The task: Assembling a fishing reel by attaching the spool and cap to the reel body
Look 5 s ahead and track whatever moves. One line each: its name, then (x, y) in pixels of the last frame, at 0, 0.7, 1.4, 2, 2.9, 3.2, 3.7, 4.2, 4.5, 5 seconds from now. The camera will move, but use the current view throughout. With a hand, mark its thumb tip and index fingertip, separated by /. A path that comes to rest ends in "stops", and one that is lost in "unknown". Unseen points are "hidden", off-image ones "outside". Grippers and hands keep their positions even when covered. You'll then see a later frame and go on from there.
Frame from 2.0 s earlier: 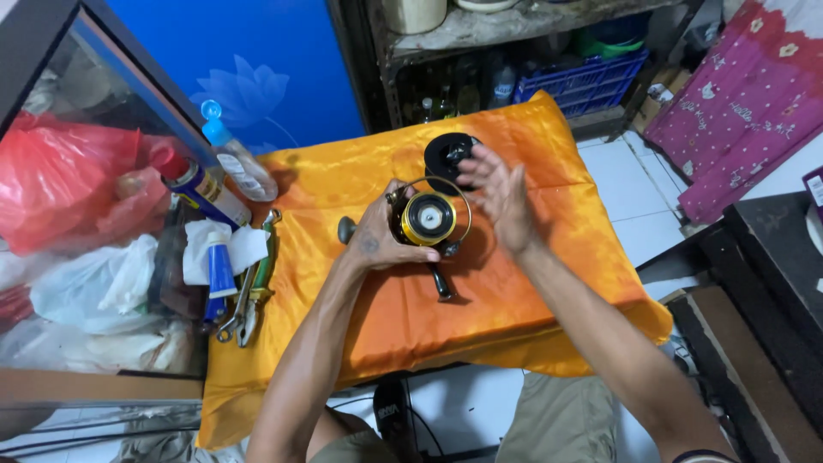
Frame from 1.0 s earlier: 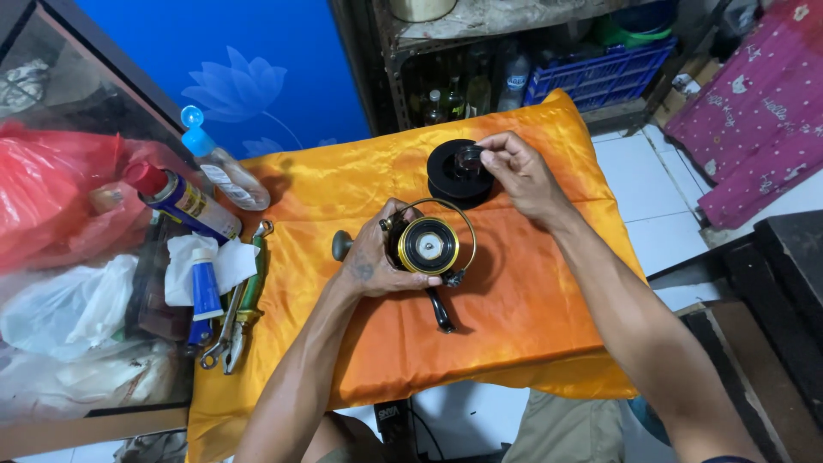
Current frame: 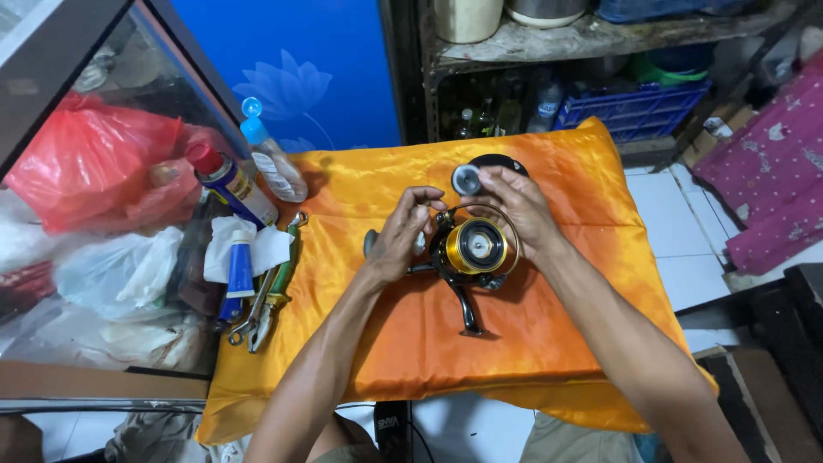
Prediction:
black and gold fishing reel: (468, 251) (465, 248) (482, 245) (488, 242) stops
small round black drag cap: (467, 180) (456, 192) (488, 163) (493, 167) (503, 178) (487, 190) (483, 195) stops
small crumpled white tissue wad: (420, 240) (411, 220) (422, 230) hidden hidden hidden (445, 221) (443, 221) stops
left hand: (422, 208)/(437, 195) (435, 206)/(443, 175) (450, 226)/(456, 196) (469, 227)/(458, 226) (494, 193)/(498, 165) (478, 206)/(474, 178) (475, 209)/(471, 184) (474, 209)/(466, 180) (473, 205)/(466, 178) (477, 209)/(460, 171)
right hand: (482, 176)/(476, 175) (469, 177)/(468, 189) (503, 160)/(494, 171) (504, 165)/(502, 163) (502, 187)/(511, 170) (483, 204)/(495, 185) (489, 204)/(493, 196) (493, 206)/(499, 193) (493, 199)/(499, 187) (493, 198)/(495, 187)

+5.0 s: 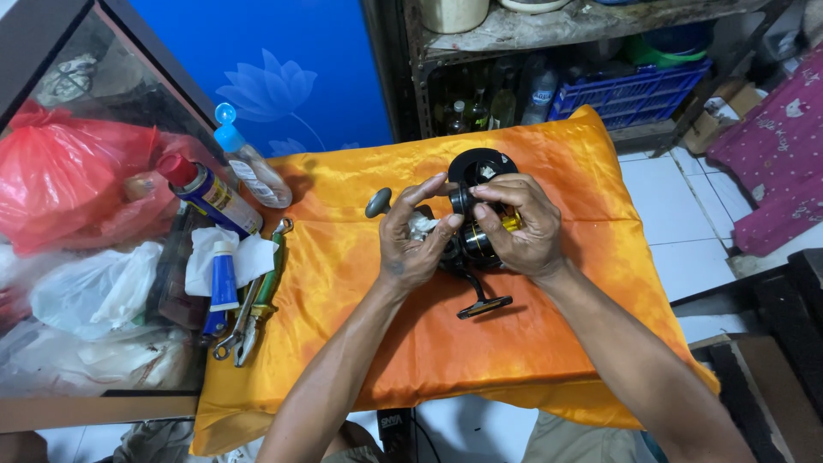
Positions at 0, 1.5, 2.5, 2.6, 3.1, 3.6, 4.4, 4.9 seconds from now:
small round black drag cap: (462, 201) (461, 205) (455, 209) (454, 210) (455, 210) (458, 217) (461, 210) (462, 206)
left hand: (460, 213)/(441, 175) (462, 221)/(438, 188) (464, 220)/(441, 195) (466, 223)/(435, 190) (466, 224)/(442, 192) (471, 241)/(449, 195) (448, 218)/(446, 196) (450, 212)/(447, 192)
right hand: (476, 201)/(478, 190) (457, 223)/(467, 187) (452, 220)/(455, 189) (452, 222)/(453, 194) (456, 223)/(443, 214) (452, 243)/(455, 196) (460, 221)/(467, 195) (471, 209)/(478, 190)

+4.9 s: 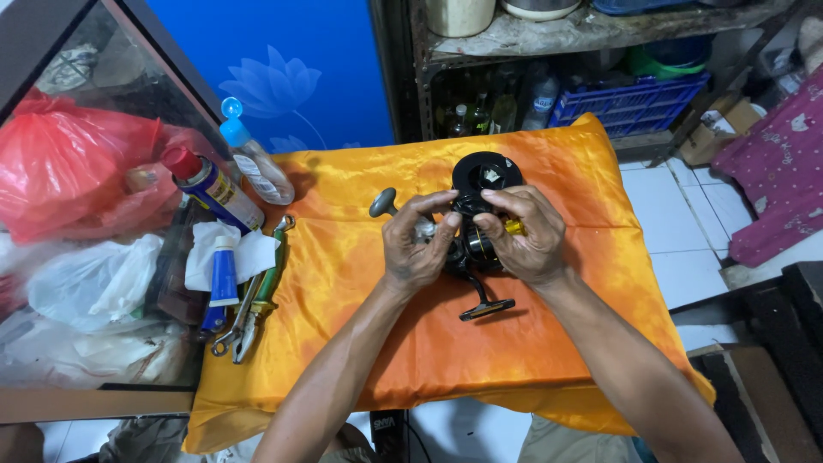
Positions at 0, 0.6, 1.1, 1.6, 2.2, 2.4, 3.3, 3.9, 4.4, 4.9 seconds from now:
small round black drag cap: (469, 206) (468, 201) (464, 205) (466, 206) (465, 204) (461, 205) (478, 209) (466, 218) stops
left hand: (457, 211)/(455, 192) (456, 212)/(451, 184) (459, 216)/(457, 185) (460, 217)/(457, 187) (465, 219)/(450, 187) (462, 219)/(446, 185) (466, 226)/(448, 190) (447, 216)/(454, 217) (449, 229)/(450, 226) (441, 228)/(452, 228)
right hand: (479, 209)/(485, 191) (481, 205)/(480, 184) (478, 206)/(478, 194) (480, 206)/(479, 197) (479, 207)/(478, 192) (477, 209)/(478, 195) (465, 222)/(478, 178) (454, 234)/(468, 183) (455, 238)/(470, 204) (456, 238)/(471, 200)

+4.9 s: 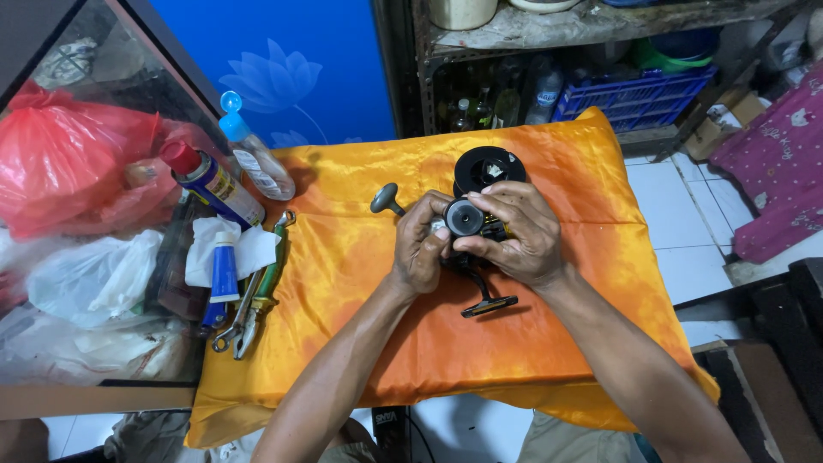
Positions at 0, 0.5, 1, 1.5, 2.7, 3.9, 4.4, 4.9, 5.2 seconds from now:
left hand: (444, 226)/(455, 226) (452, 227)/(462, 223) (452, 226)/(463, 224) (453, 227)/(463, 225) (452, 220)/(463, 230) (461, 219)/(455, 212) (449, 214)/(455, 214) (461, 219)/(453, 209) (466, 218)/(453, 203)
right hand: (459, 236)/(475, 197) (461, 237)/(474, 196) (457, 235)/(472, 193) (459, 235)/(473, 193) (457, 241)/(469, 191) (459, 235)/(476, 190) (457, 233)/(471, 194) (462, 230)/(475, 189) (472, 216)/(481, 192)

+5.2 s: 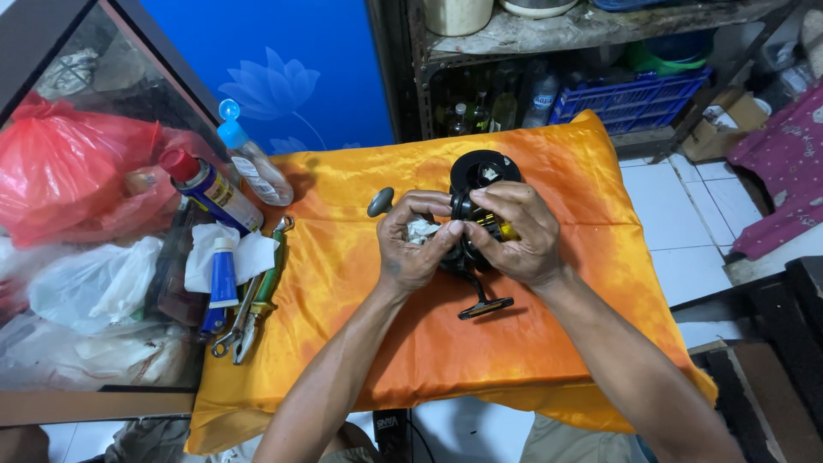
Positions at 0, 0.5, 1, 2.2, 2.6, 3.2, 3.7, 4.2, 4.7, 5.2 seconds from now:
left hand: (460, 221)/(447, 208) (448, 211)/(441, 200) (445, 215)/(451, 224) (440, 216)/(465, 206) (453, 221)/(456, 194) (465, 220)/(451, 188) (467, 221)/(450, 188) (470, 223)/(448, 190) (450, 216)/(458, 192) (442, 206)/(459, 184)

